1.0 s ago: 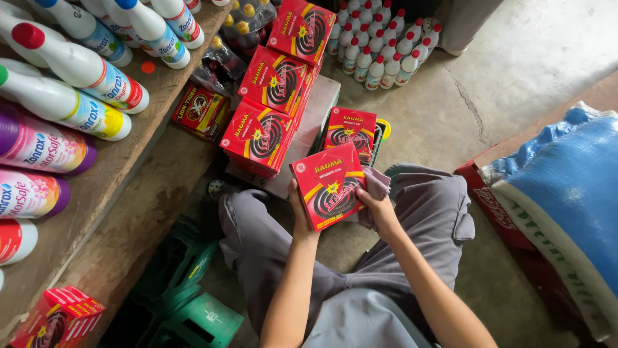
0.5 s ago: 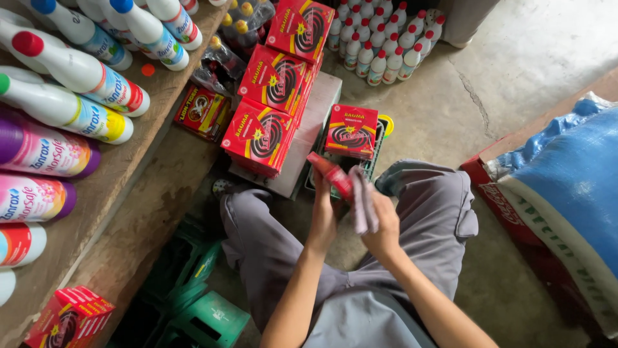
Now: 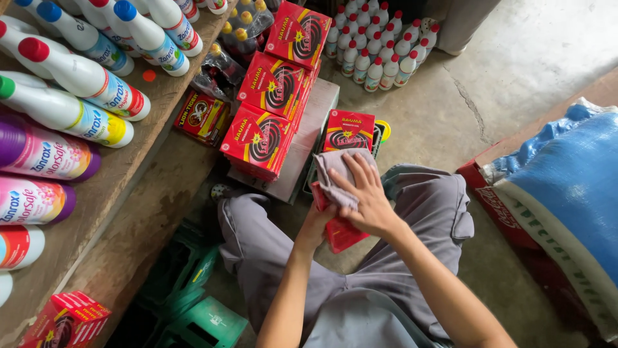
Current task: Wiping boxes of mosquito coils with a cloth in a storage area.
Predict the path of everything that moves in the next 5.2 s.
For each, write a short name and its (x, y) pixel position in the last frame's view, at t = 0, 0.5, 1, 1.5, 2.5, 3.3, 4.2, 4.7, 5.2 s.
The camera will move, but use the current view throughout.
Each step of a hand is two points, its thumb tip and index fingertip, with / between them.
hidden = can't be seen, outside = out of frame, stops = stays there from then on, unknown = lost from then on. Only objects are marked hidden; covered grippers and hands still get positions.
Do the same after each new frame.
red mosquito coil box: (340, 217) (322, 197) (347, 206) (333, 199) (343, 183) (346, 183) (358, 195) (331, 190) (342, 180)
pale purple cloth: (342, 176) (348, 189) (334, 180) (370, 179) (328, 200) (329, 188) (327, 192) (370, 180) (383, 199)
left hand: (329, 204)/(339, 179) (289, 186)/(321, 174) (302, 194)/(332, 180) (320, 200)/(321, 171) (306, 191)/(336, 179) (296, 184)/(328, 170) (303, 189)/(336, 178) (312, 189)/(325, 181) (302, 193)/(325, 185)
right hand: (335, 213)/(330, 173) (339, 215)/(341, 186) (319, 209)/(317, 174) (364, 176)/(363, 169) (322, 228)/(318, 193) (320, 217)/(315, 181) (319, 220)/(311, 186) (358, 183)/(362, 177) (369, 196)/(366, 191)

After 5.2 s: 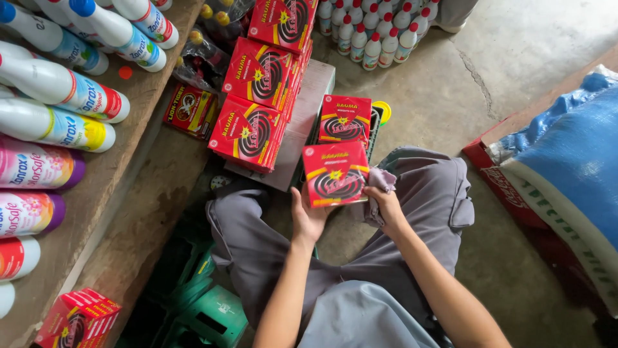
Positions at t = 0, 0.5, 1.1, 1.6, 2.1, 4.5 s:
red mosquito coil box: (335, 174) (341, 152) (346, 129) (347, 125) (336, 120) (336, 120)
pale purple cloth: (380, 190) (379, 193) (387, 187) (374, 185) (354, 186) (342, 209)
red mosquito coil box: (64, 328) (64, 328) (64, 328) (64, 328) (64, 328) (104, 286)
left hand: (294, 188)/(318, 178) (326, 172)/(328, 169) (334, 147)/(334, 147) (332, 142)/(332, 149) (344, 186)/(340, 169) (99, 301)/(111, 300)
right hand: (365, 188)/(361, 183) (375, 183)/(372, 180) (391, 180)/(389, 176) (391, 174)/(378, 172) (368, 185)/(355, 184) (347, 213)/(340, 207)

